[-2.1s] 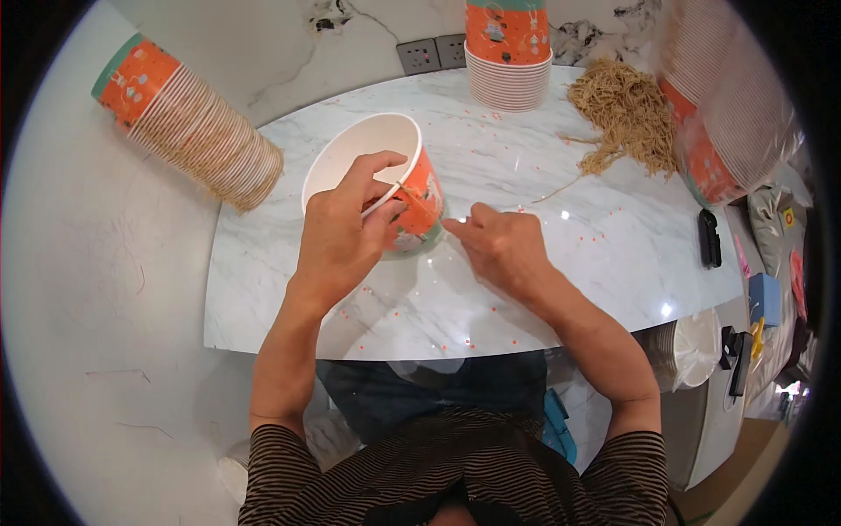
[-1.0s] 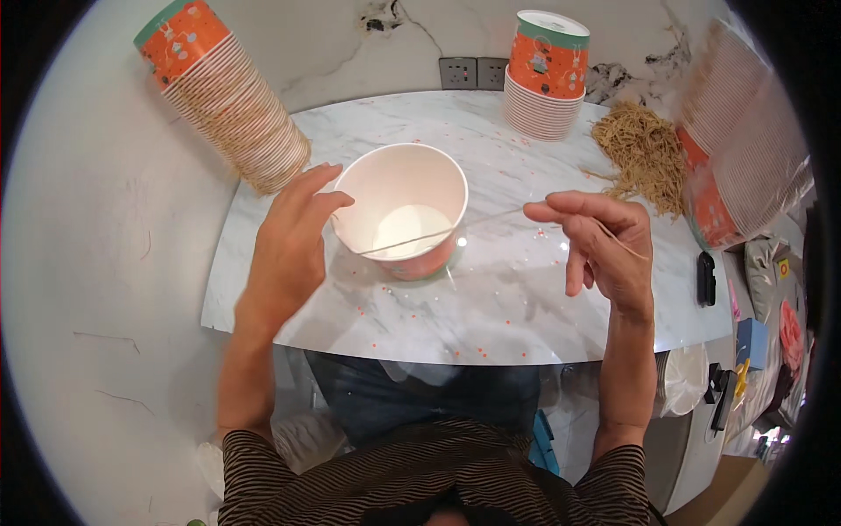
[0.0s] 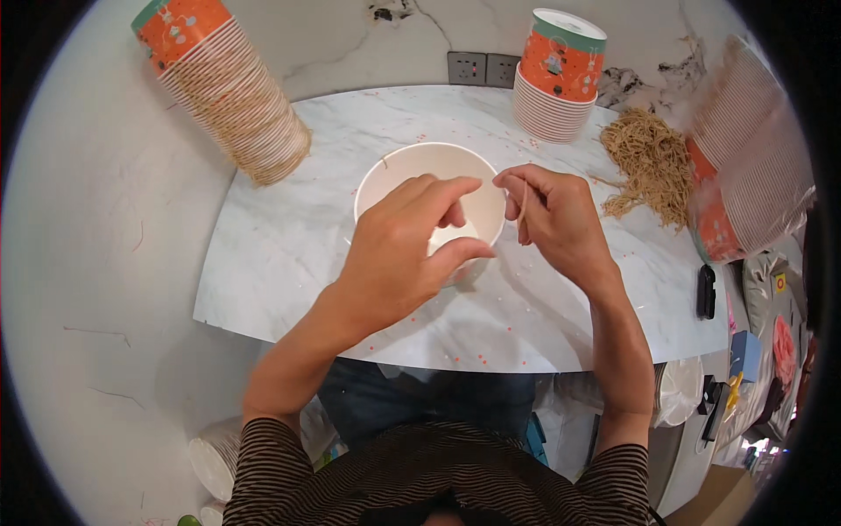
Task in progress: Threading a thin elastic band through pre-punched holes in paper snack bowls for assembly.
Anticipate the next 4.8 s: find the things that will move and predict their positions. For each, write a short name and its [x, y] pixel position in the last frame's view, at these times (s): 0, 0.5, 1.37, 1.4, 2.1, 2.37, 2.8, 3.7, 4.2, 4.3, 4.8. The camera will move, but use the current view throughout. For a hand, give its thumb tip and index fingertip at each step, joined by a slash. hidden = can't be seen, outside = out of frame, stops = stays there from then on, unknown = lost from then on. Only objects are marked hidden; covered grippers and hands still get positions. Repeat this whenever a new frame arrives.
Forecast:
orange paper snack bowl: [428, 204] [431, 207] [442, 209] [442, 210] [439, 205] [440, 206] [445, 209] [442, 203] [457, 187] [461, 184] [464, 204]
thin tan band: [522, 201] [515, 210] [511, 243] [511, 245] [511, 242] [510, 241] [510, 245] [490, 249] [503, 258] [508, 249] [506, 224]
left hand: [469, 251]/[473, 194] [497, 225]/[494, 211] [469, 272]/[476, 237] [467, 272]/[473, 238] [461, 267]/[469, 222] [463, 268]/[469, 224] [471, 274]/[477, 227] [484, 226]/[485, 231] [481, 249]/[476, 241] [487, 249]/[482, 244] [493, 220]/[486, 231]
right hand: [511, 181]/[502, 188] [521, 198]/[512, 194] [518, 259]/[517, 259] [517, 263]/[515, 262] [499, 273]/[495, 261] [499, 273]/[494, 261] [498, 270]/[495, 264] [487, 266]/[484, 261] [528, 260]/[524, 250] [531, 242]/[526, 232] [529, 234]/[529, 224]

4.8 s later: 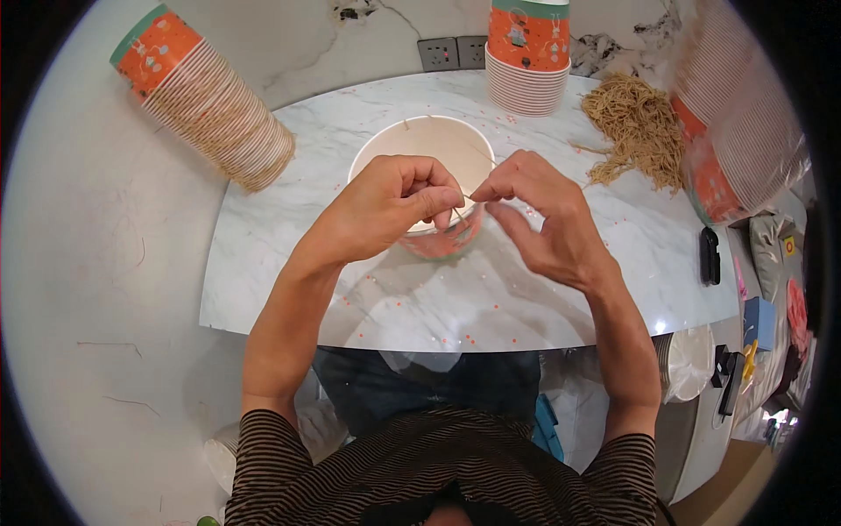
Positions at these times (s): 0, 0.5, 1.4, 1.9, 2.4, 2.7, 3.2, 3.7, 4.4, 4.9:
orange paper snack bowl: [426, 184] [432, 186] [430, 175] [434, 181] [432, 188] [434, 187] [428, 190] [433, 191] [424, 200] [411, 207]
thin tan band: [470, 199] [473, 193] [479, 177] [481, 210] [476, 187] [481, 192] [479, 207] [482, 196] [472, 209] [462, 203]
left hand: [456, 196]/[452, 208] [463, 190]/[462, 202] [470, 226]/[480, 198] [447, 226]/[460, 218] [454, 216]/[443, 198] [462, 221]/[453, 195] [466, 264]/[467, 216] [456, 235]/[456, 218] [458, 250]/[454, 240] [450, 263]/[455, 257]
right hand: [496, 206]/[494, 196] [478, 219]/[477, 202] [487, 225]/[485, 226] [479, 226]/[475, 214] [473, 235]/[475, 230] [477, 226]/[480, 227] [485, 226]/[480, 229] [483, 243]/[483, 245] [476, 242]/[475, 246] [472, 243]/[466, 244]

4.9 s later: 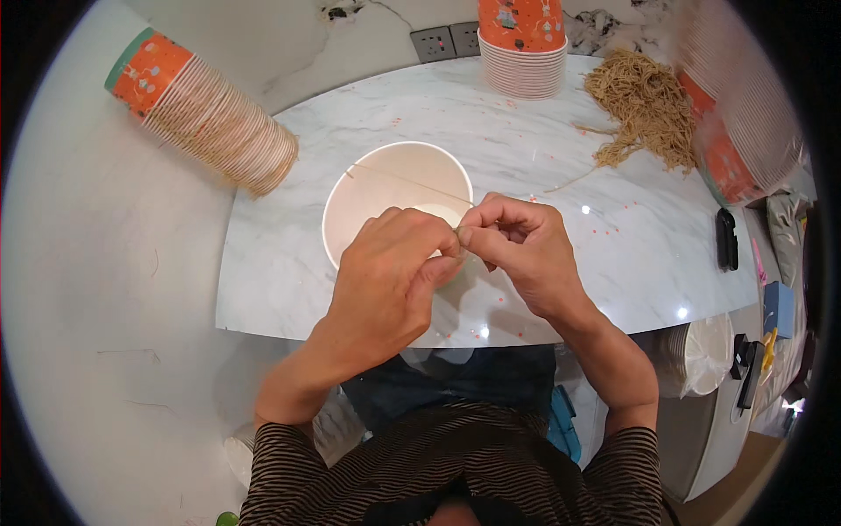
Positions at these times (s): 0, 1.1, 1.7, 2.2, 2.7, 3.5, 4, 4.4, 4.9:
orange paper snack bowl: [398, 205] [428, 191] [428, 196] [433, 196] [429, 196] [431, 191] [432, 192] [438, 190] [441, 190]
thin tan band: [451, 197] [463, 197] [471, 227] [474, 232] [473, 229] [478, 216] [486, 212] [490, 208] [504, 194]
left hand: [442, 259]/[445, 254] [461, 247]/[455, 247] [463, 227]/[457, 222] [460, 229]/[452, 217] [459, 227]/[456, 231] [468, 221]/[471, 227] [478, 215]/[477, 220] [484, 231]/[479, 215] [486, 230]/[483, 215]
right hand: [464, 237]/[459, 239] [489, 237]/[493, 228] [478, 243]/[488, 236] [482, 238]/[489, 229] [485, 236]/[491, 225] [503, 246]/[495, 229] [490, 240]/[492, 226] [505, 224]/[498, 219] [526, 216]/[522, 213]

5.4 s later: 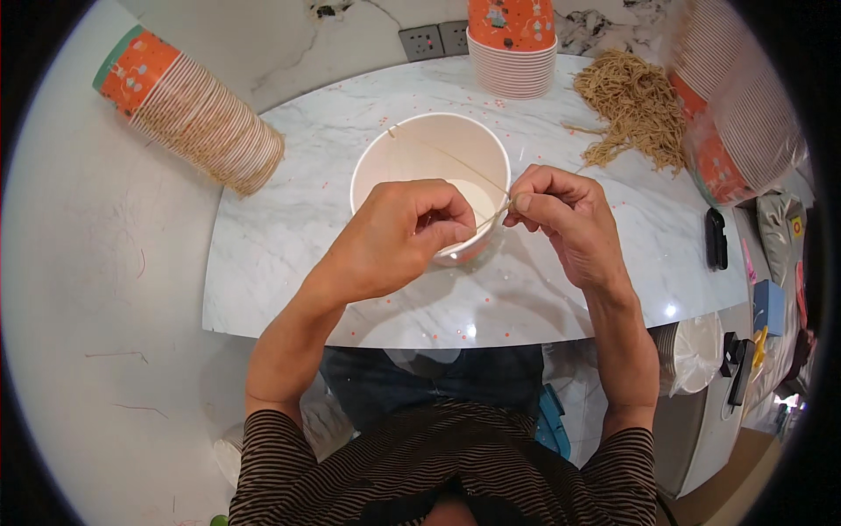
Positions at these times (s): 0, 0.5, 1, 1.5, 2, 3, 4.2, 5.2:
orange paper snack bowl: [432, 183] [422, 181] [428, 187] [435, 178] [442, 171] [384, 189] [99, 122] [111, 105]
thin tan band: [497, 191] [494, 195] [495, 202] [514, 174] [515, 191] [392, 178] [162, 30] hidden
left hand: [459, 231]/[455, 231] [488, 219]/[486, 206] [479, 234]/[472, 227] [435, 236]/[442, 218] [448, 226]/[457, 201] [332, 181]/[323, 147] [350, 211]/[341, 190] [315, 199]/[314, 193]
right hand: [522, 199]/[514, 209] [520, 188]/[504, 192] [521, 203]/[515, 183] [544, 206]/[530, 194] [505, 252]/[473, 239] [451, 227]/[460, 194] outside outside

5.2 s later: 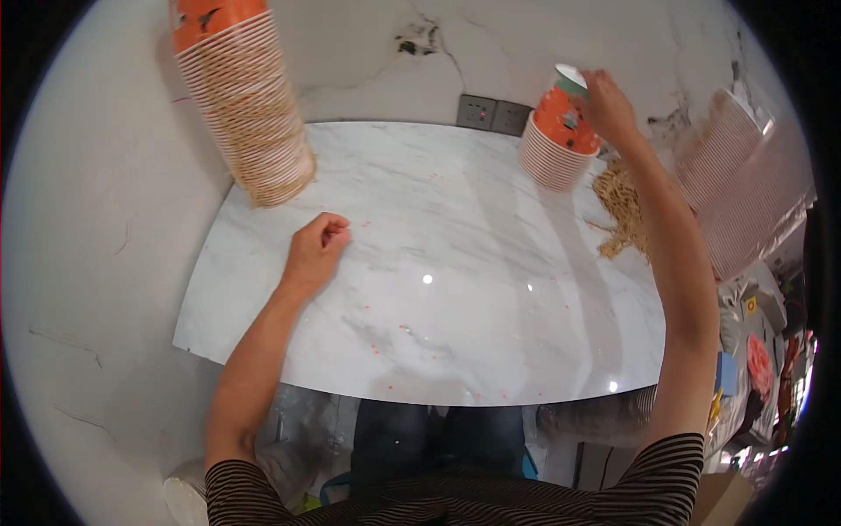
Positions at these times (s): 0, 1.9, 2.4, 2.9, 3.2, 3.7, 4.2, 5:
orange paper snack bowl: [570, 110] [657, 29] [623, 135] [547, 202] [551, 195] [557, 192] [502, 165] [508, 175]
orange paper snack bowl: hidden [617, 29] [567, 125] [499, 190] [494, 176] [347, 118] [462, 261] [472, 259]
orange paper snack bowl: hidden [585, 53] [554, 79] stops
left hand: [345, 235]/[343, 227] [498, 222]/[488, 206] [522, 178]/[507, 151] [496, 226]/[496, 229] [476, 203]/[477, 208] [290, 158]/[299, 162] [412, 317]/[439, 312] [549, 356]/[566, 329]
right hand: [573, 95]/[577, 84] [696, 23]/[695, 19] [672, 153]/[663, 138] [585, 218]/[580, 207] [593, 220]/[588, 208] [606, 221]/[594, 208] [523, 213]/[522, 217] [582, 265]/[586, 262]

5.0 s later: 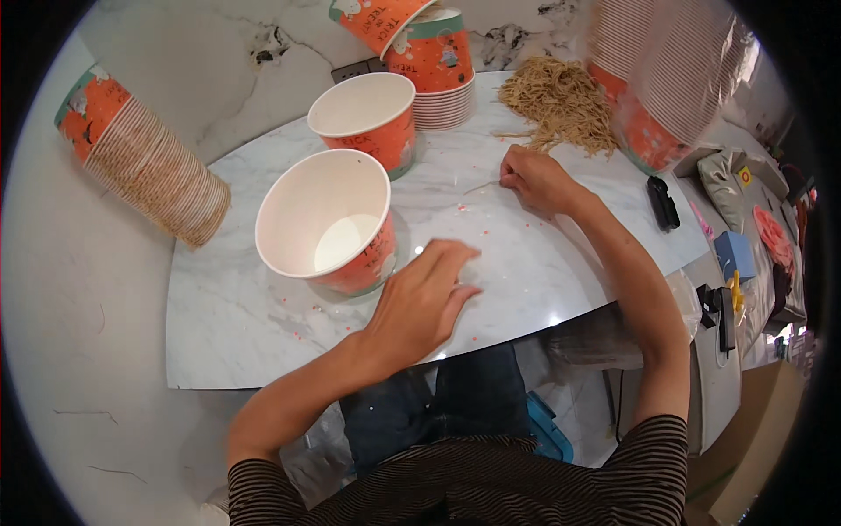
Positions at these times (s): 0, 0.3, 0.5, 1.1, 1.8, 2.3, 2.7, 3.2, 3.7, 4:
orange paper snack bowl: [328, 221] [328, 221] [328, 221] [328, 221] [328, 221] [328, 221] [270, 260] [277, 256] stops
thin tan band: [486, 185] [500, 182] [504, 184] [520, 249] [482, 236] [468, 246] [446, 244] [464, 244] [460, 248] [457, 250]
left hand: [471, 293]/[475, 257] [497, 199]/[487, 178] [497, 189]/[493, 189] [457, 348]/[450, 349] [396, 334]/[395, 334] [284, 285]/[280, 251] [303, 294]/[291, 275] [323, 297]/[301, 281] [332, 295]/[307, 261] [335, 296]/[309, 261]
right hand: [509, 181]/[512, 176] [514, 181]/[515, 177] [517, 174]/[516, 167] [570, 125]/[551, 99] [414, 332]/[405, 322] [427, 284]/[432, 292] [403, 262]/[403, 269] [359, 291]/[358, 285] [357, 290]/[356, 285] [354, 286]/[355, 285]

